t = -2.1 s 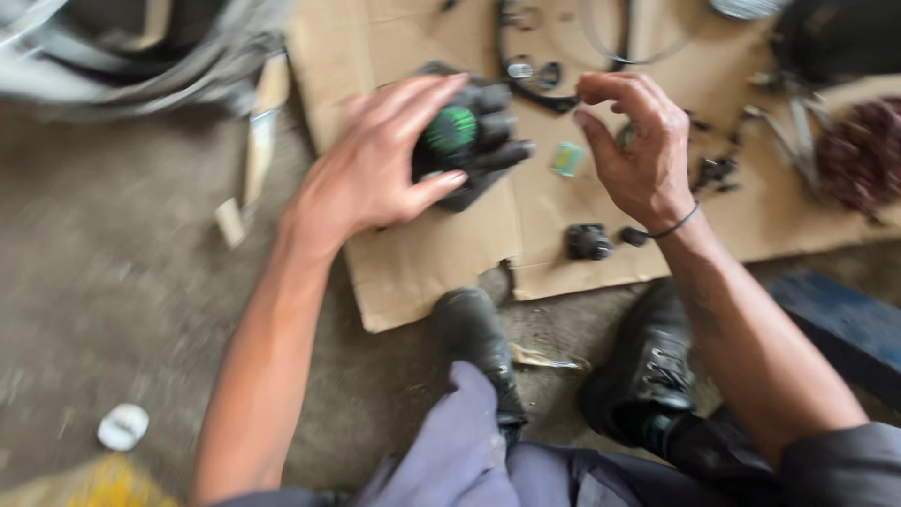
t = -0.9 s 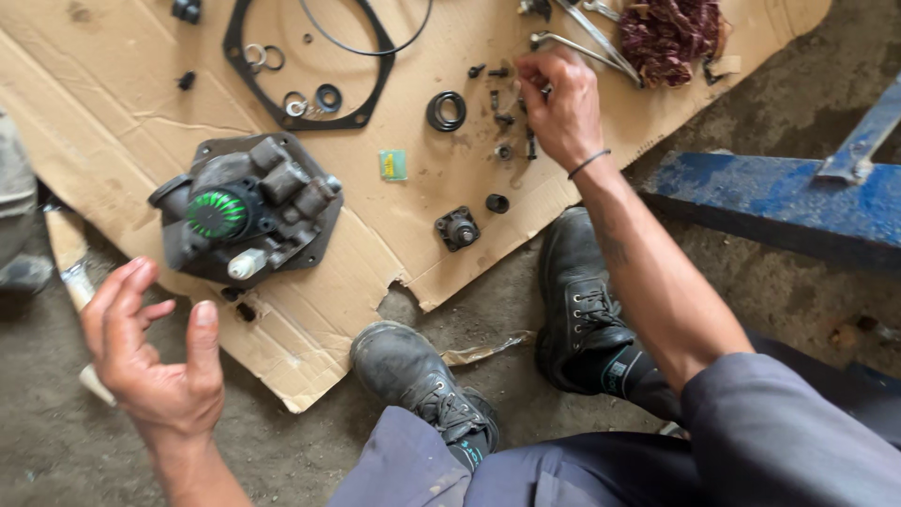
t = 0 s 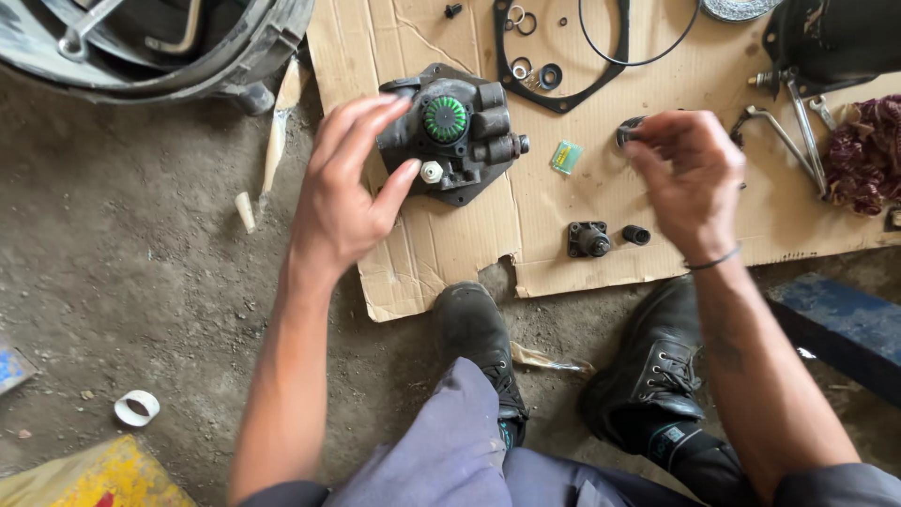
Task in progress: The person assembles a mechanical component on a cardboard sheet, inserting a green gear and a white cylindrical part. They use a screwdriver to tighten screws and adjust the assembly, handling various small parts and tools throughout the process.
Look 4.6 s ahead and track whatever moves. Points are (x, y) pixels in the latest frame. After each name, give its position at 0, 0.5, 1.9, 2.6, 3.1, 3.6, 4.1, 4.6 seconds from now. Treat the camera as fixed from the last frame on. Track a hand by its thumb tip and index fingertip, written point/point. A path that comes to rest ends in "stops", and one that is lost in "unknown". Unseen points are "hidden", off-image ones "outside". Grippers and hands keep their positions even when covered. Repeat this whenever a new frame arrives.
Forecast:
metal valve housing with green-ribbed cap: (450, 135) (443, 109) (442, 115) (445, 110) (445, 110) (446, 110) (444, 116) (444, 123)
small black bolt: (626, 134) (492, 135) (461, 141) (464, 144) hidden hidden hidden hidden
left hand: (412, 163)/(401, 105) (448, 147)/(441, 67) (454, 148)/(447, 79) (457, 147)/(451, 78) (457, 151)/(452, 82) (453, 149)/(451, 84) (454, 153)/(451, 83) (449, 157)/(451, 91)
right hand: (630, 144)/(643, 127) (498, 146)/(502, 126) (466, 149)/(470, 132) (461, 156)/(473, 134) (459, 160)/(475, 137) (461, 159)/(472, 137) (460, 161)/(470, 148) (459, 167)/(475, 147)

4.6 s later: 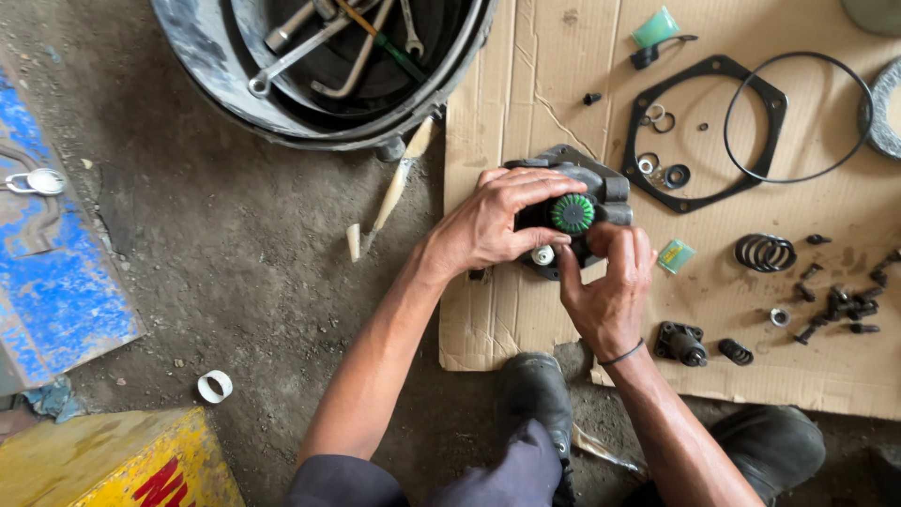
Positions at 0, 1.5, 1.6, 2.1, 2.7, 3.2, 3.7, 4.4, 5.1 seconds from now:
metal valve housing with green-ribbed cap: (566, 211) (576, 205) (575, 206) (577, 204) (579, 205) (584, 207) (586, 207) (604, 220) (609, 228)
left hand: (563, 245)/(582, 186) (568, 242)/(586, 184) (570, 243)/(588, 184) (568, 242)/(588, 183) (569, 241)/(590, 184) (570, 240)/(590, 185) (571, 239)/(593, 182) (580, 240)/(611, 185) (592, 248)/(616, 189)
right hand: (568, 250)/(589, 238) (570, 241)/(586, 237) (565, 241)/(586, 240) (572, 245)/(590, 236) (568, 241)/(591, 237) (570, 243)/(588, 238) (572, 240)/(589, 238) (595, 266)/(621, 248) (864, 246)/(881, 241)

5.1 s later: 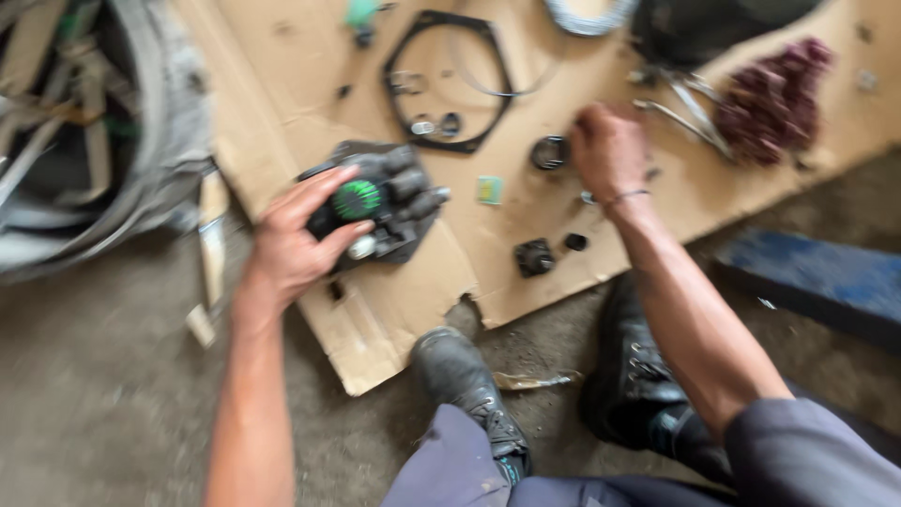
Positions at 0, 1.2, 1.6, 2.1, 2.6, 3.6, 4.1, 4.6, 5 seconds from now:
metal valve housing with green-ribbed cap: (369, 201) (324, 177) (337, 178) (339, 179) (340, 179) (354, 192) (359, 208) (373, 215) (375, 226)
left hand: (368, 225)/(352, 167) (335, 222)/(293, 151) (344, 224)/(318, 160) (348, 226)/(318, 155) (348, 224)/(317, 158) (362, 221)/(332, 164) (359, 218)/(330, 161) (371, 209)/(337, 153) (374, 217)/(339, 160)
right hand: (572, 126)/(578, 118) (337, 134)/(317, 120) (341, 149)/(318, 136) (346, 149)/(322, 136) (320, 154)/(299, 153) (310, 164)/(318, 149) (329, 155)/(337, 130) (338, 153)/(351, 143) (342, 167)/(355, 157)

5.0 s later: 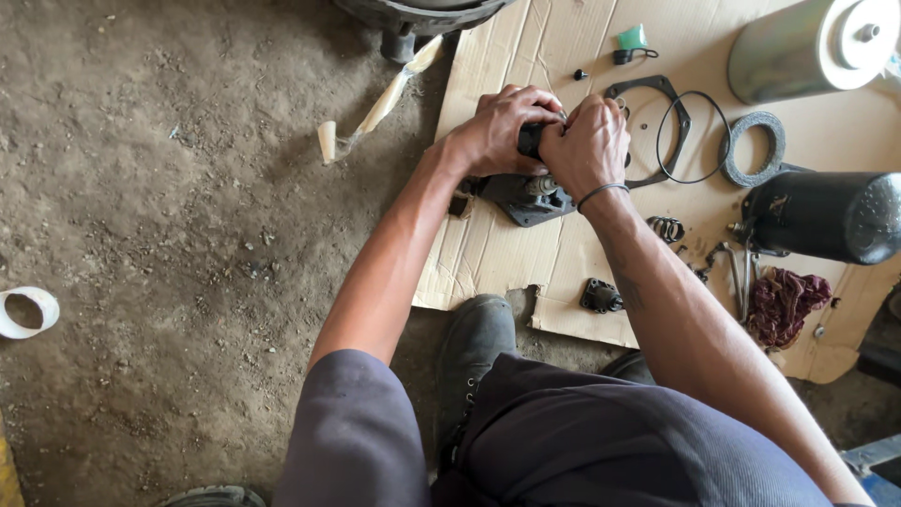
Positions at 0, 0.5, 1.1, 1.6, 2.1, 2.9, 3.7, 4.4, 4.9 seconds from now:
metal valve housing with green-ribbed cap: (529, 183) (525, 188) (536, 195) (552, 189) (546, 186) (543, 187) (547, 191) (549, 195) (545, 201)
left hand: (540, 176)/(559, 121) (537, 182)/(556, 132) (548, 188)/(566, 134) (543, 188)/(559, 112) (541, 189)/(558, 116) (541, 187)/(556, 125) (543, 190)/(557, 141) (549, 194)/(557, 142) (547, 199)/(554, 154)
right hand: (563, 127)/(575, 130) (561, 126)/(572, 124) (563, 145)/(570, 145) (556, 126)/(581, 121) (554, 133)/(585, 128) (554, 128)/(574, 121) (556, 139)/(573, 128) (562, 142)/(574, 132) (557, 154)/(566, 145)

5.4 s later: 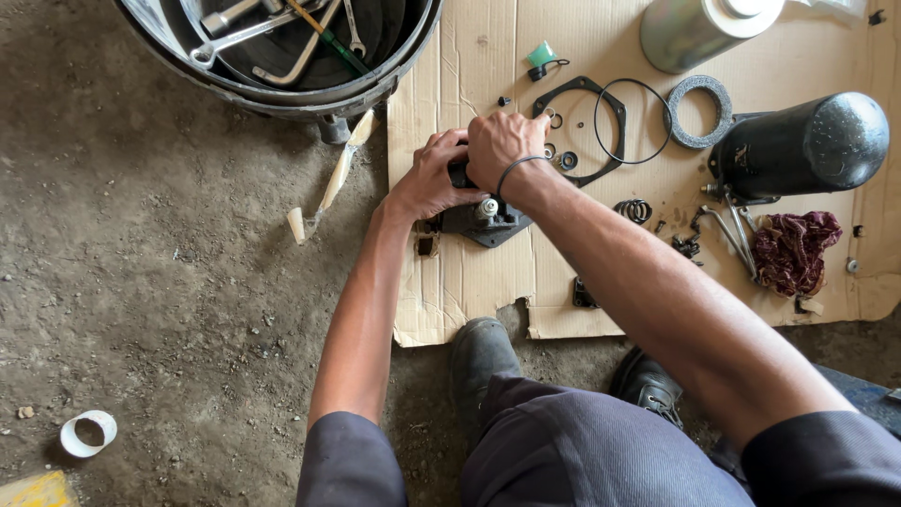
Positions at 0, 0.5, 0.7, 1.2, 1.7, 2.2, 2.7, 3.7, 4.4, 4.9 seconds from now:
metal valve housing with green-ribbed cap: (489, 207) (487, 211) (488, 210) (486, 212) (486, 214) (487, 213) (488, 204) (473, 196) (487, 196) (489, 176)
left hand: (491, 205)/(485, 161) (489, 209)/(481, 159) (489, 207)/(481, 160) (490, 208)/(484, 154) (490, 207)/(483, 162) (489, 209)/(482, 165) (482, 206)/(482, 159) (473, 197)/(476, 147) (483, 194)/(484, 145) (481, 181)/(486, 125)
right hand: (488, 162)/(492, 156) (484, 166)/(490, 150) (480, 155)/(489, 146) (482, 166)/(487, 154) (485, 170)/(487, 158) (485, 167)/(491, 158) (466, 130)/(506, 129) (455, 100)/(481, 61) (459, 83)/(480, 24) (488, 122)/(502, 117)

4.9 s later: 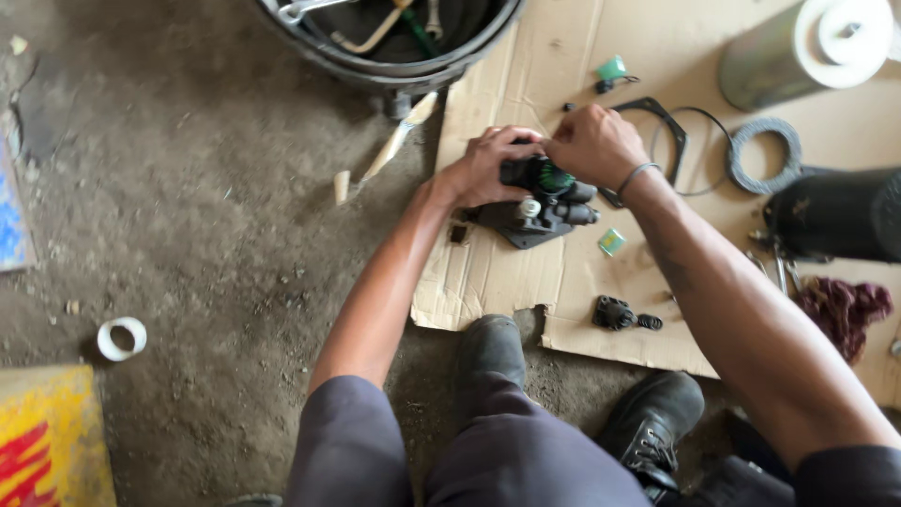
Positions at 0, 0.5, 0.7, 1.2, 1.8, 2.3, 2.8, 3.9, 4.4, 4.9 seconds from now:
metal valve housing with green-ribbed cap: (535, 197) (535, 179) (536, 180) (541, 182) (543, 189) (551, 210) (550, 215) (540, 225) (541, 225) (547, 224)
left hand: (525, 200)/(543, 147) (531, 185)/(538, 133) (530, 185)/(539, 134) (533, 189)/(542, 135) (536, 190)/(543, 144) (545, 202)/(557, 148) (547, 212)/(559, 161) (543, 219)/(551, 171) (546, 218)/(556, 163) (554, 218)/(567, 163)
right hand: (545, 144)/(560, 142) (539, 129)/(555, 117) (541, 127)/(556, 116) (537, 129)/(564, 116) (543, 140)/(558, 119) (523, 158)/(567, 136) (558, 163)/(571, 143) (540, 169)/(559, 152) (545, 172)/(560, 161) (541, 165)/(561, 155)

